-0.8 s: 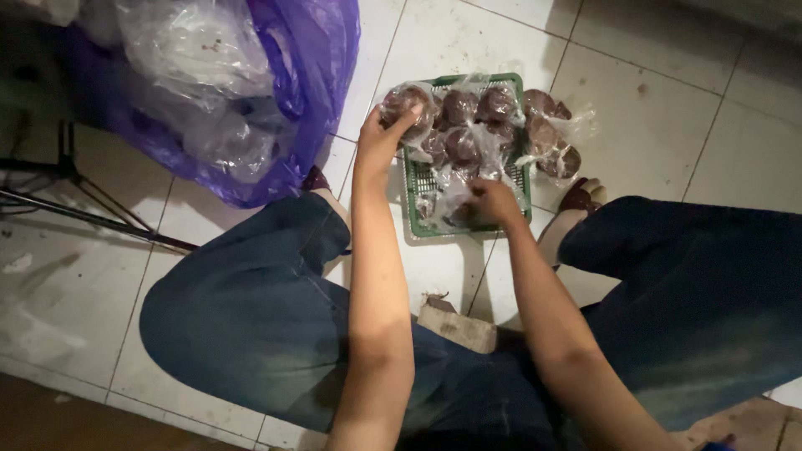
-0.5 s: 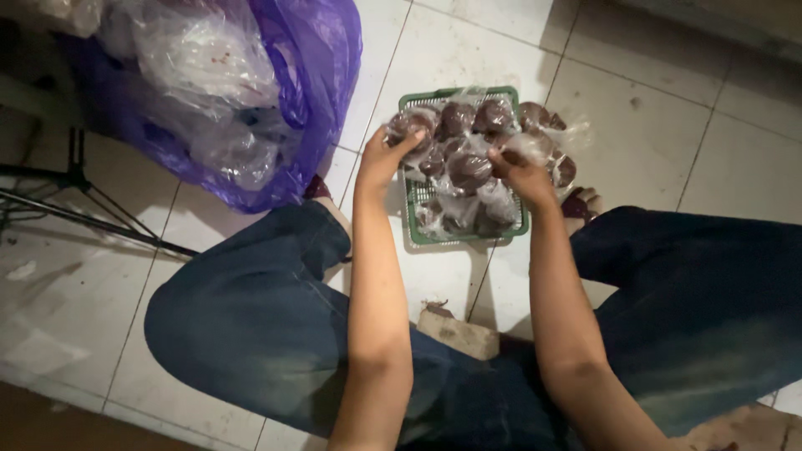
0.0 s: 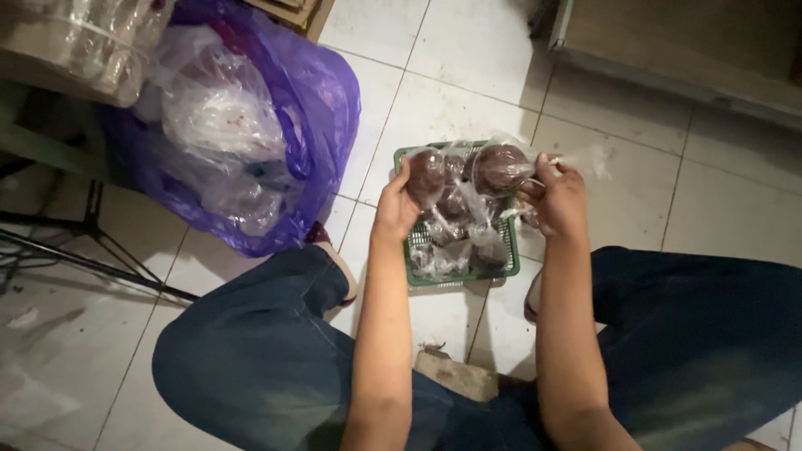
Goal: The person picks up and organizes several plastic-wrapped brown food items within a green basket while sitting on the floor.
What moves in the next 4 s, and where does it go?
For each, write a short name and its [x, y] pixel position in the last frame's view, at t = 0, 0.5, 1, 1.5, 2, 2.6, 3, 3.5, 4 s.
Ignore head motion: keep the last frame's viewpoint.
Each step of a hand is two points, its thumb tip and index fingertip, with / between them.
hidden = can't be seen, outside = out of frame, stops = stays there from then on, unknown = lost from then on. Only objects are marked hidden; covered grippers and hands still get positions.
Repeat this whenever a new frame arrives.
brown round food item in knotted plastic: [500, 168] [466, 173] [444, 173] [408, 175] [409, 169] [414, 167] stops
small plastic-wrapped brown food item: [430, 259] [430, 259] [430, 259] [430, 254] [427, 253] [428, 250] [433, 232] [428, 237] [425, 231]
left hand: [402, 161]/[422, 156] [429, 157]/[430, 165] [455, 168]/[444, 157] [414, 173]/[393, 167] [413, 164]/[398, 162] [418, 165]/[402, 160] stops
right hand: [543, 156]/[538, 158] [502, 161]/[497, 168] [466, 169]/[479, 175] [423, 269]/[423, 240] [431, 266]/[423, 244] [434, 268]/[417, 244] [434, 247]/[432, 230] [443, 246]/[434, 223] [430, 261]/[418, 246]

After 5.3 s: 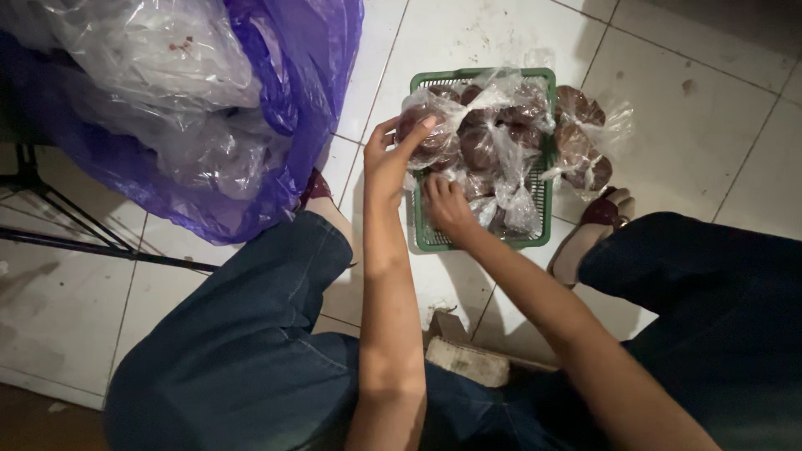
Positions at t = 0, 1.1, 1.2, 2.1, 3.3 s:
brown round food item in knotted plastic: [426, 129] [449, 170] [452, 182] [482, 205] [450, 220]
small plastic-wrapped brown food item: [441, 185] [434, 201] stops
left hand: [428, 126]/[409, 119] [455, 179]/[422, 145] [464, 188]/[425, 150] [412, 203]/[414, 197] [430, 209]/[431, 184]
right hand: [430, 202]/[431, 180] [546, 136]/[555, 108] [495, 171]/[504, 130] [479, 213]/[490, 182] [451, 217]/[456, 200]

